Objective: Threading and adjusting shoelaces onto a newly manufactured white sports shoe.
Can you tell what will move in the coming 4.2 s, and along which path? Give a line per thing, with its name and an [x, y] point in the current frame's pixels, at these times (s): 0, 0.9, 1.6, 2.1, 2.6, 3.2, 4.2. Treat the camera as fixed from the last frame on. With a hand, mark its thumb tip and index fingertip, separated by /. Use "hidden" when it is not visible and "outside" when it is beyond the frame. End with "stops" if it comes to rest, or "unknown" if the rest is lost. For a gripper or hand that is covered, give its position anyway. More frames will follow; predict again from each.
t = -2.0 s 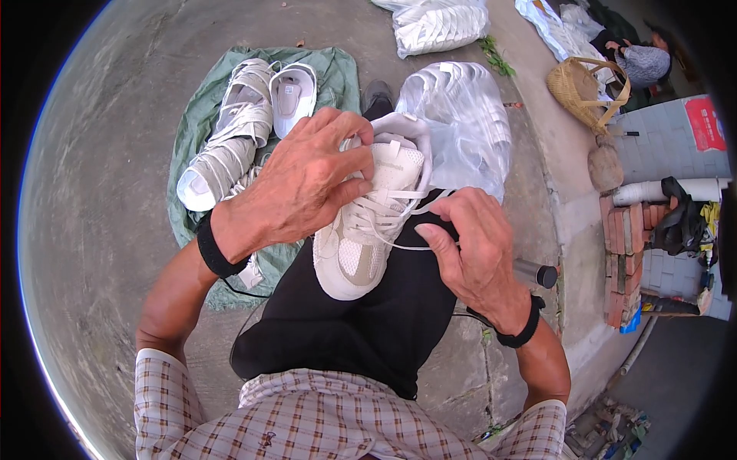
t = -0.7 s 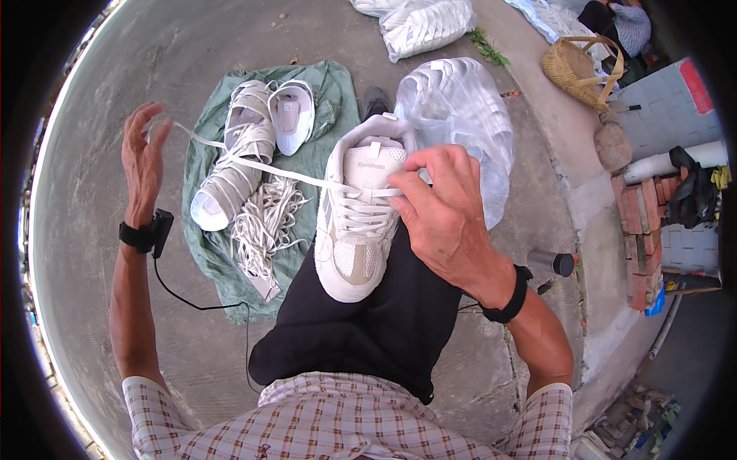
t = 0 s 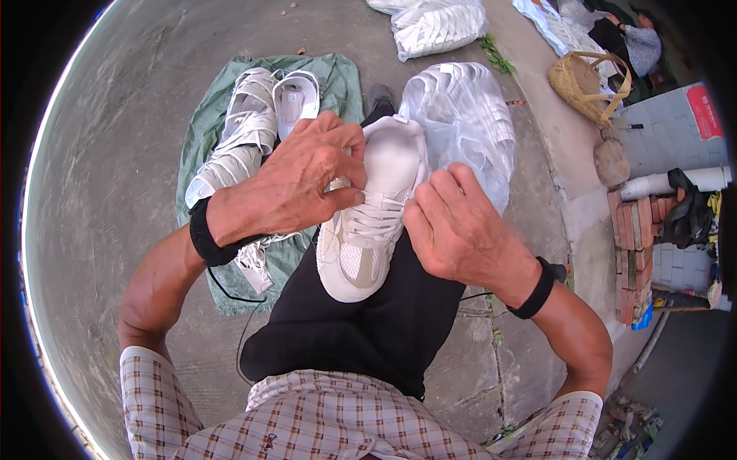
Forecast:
left hand: [352, 204]/[349, 193] [322, 178]/[306, 177] [293, 156]/[303, 160] [137, 180]/[142, 172] [124, 199]/[126, 190] [272, 160]/[283, 156] [347, 188]/[344, 187]
right hand: [428, 221]/[431, 217] [524, 231]/[525, 222] [603, 258]/[600, 251] [502, 197]/[501, 192] [427, 215]/[441, 220] [419, 207]/[427, 211] [422, 210]/[429, 208]

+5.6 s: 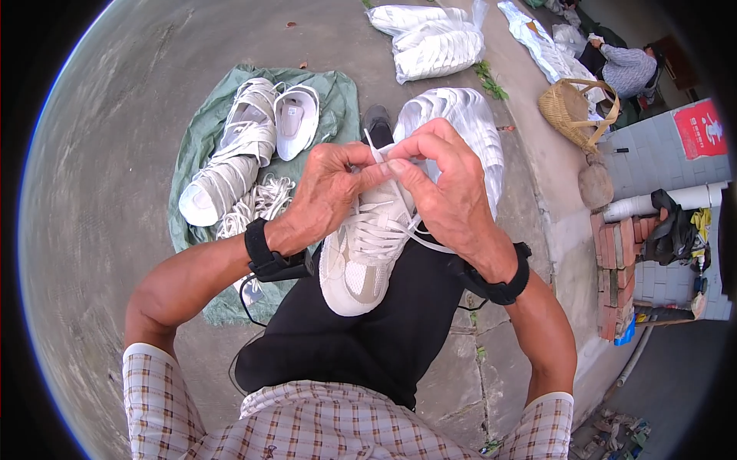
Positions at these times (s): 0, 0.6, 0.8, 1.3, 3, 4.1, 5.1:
flat white shoelace: [386, 227] [385, 221] [386, 221] [387, 221] [388, 214] [386, 216] [373, 215]
left hand: [391, 170]/[387, 181] [387, 168]/[390, 176] [390, 167]/[393, 175] [393, 167]/[395, 176] [81, 139]/[89, 122] [88, 132]/[98, 118] [259, 148]/[269, 148]
right hand: [392, 168]/[398, 164] [546, 196]/[546, 193] [572, 205]/[569, 205] [581, 228]/[581, 229] [489, 237]/[492, 238] [598, 241]/[593, 242] [433, 219]/[436, 217]

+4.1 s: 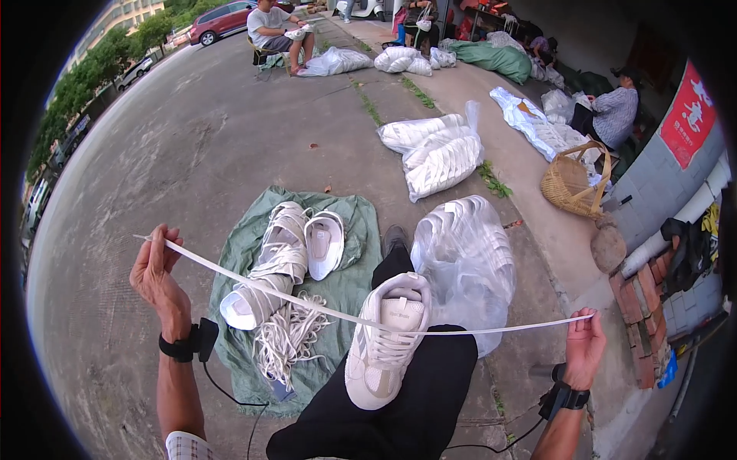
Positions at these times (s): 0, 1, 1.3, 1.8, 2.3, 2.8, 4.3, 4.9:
left hand: [155, 235]/[162, 225] [295, 276]/[303, 276] [325, 294]/[332, 301] [362, 324]/[359, 325] [363, 320]/[361, 325] [373, 314]/[375, 292] [382, 299]/[387, 303] [295, 296]/[305, 296]
right hand: [600, 310]/[595, 312] [436, 330]/[439, 328] [433, 339]/[437, 340] [432, 328]/[435, 331] [431, 333]/[436, 334] [435, 322]/[439, 314] [508, 297]/[511, 297] [534, 267]/[520, 266]

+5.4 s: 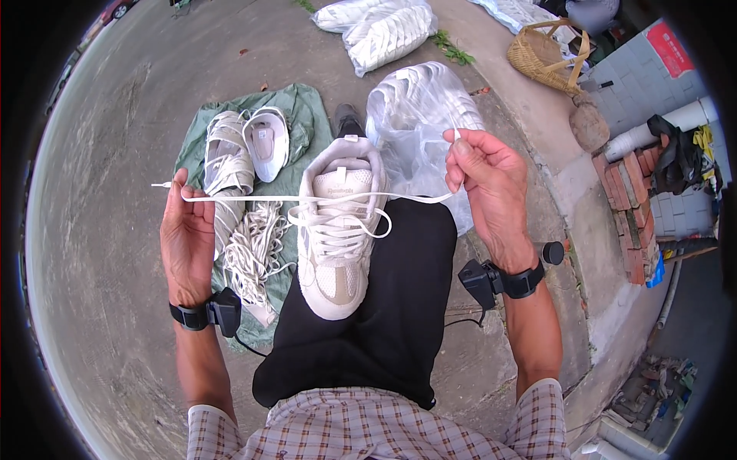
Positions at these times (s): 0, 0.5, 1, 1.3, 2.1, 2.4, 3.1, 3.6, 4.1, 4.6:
white sports shoe: [340, 228] [340, 228] [338, 228] [334, 231] [326, 239] [330, 230] [338, 226] [335, 230] [344, 230] [344, 229]
flat white shoelace: [341, 212] [341, 216] [339, 215] [338, 219] [333, 231] [338, 221] [354, 211] [343, 220] [374, 218] [379, 212]
left hand: [171, 190]/[185, 170] [200, 179]/[211, 170] [264, 184]/[274, 183] [301, 204]/[303, 207] [302, 212]/[307, 221] [318, 190]/[320, 198] [304, 187]/[314, 180] [299, 204]/[300, 190] [359, 225]/[366, 204] [366, 229]/[364, 208]
right hand: [464, 139]/[451, 136] [394, 211]/[397, 213] [381, 199]/[388, 207] [378, 186]/[379, 174] [340, 197]/[335, 191] [340, 187]/[335, 184] [432, 137]/[432, 134] [392, 200]/[382, 183] [384, 195]/[387, 187] [373, 179]/[379, 181]

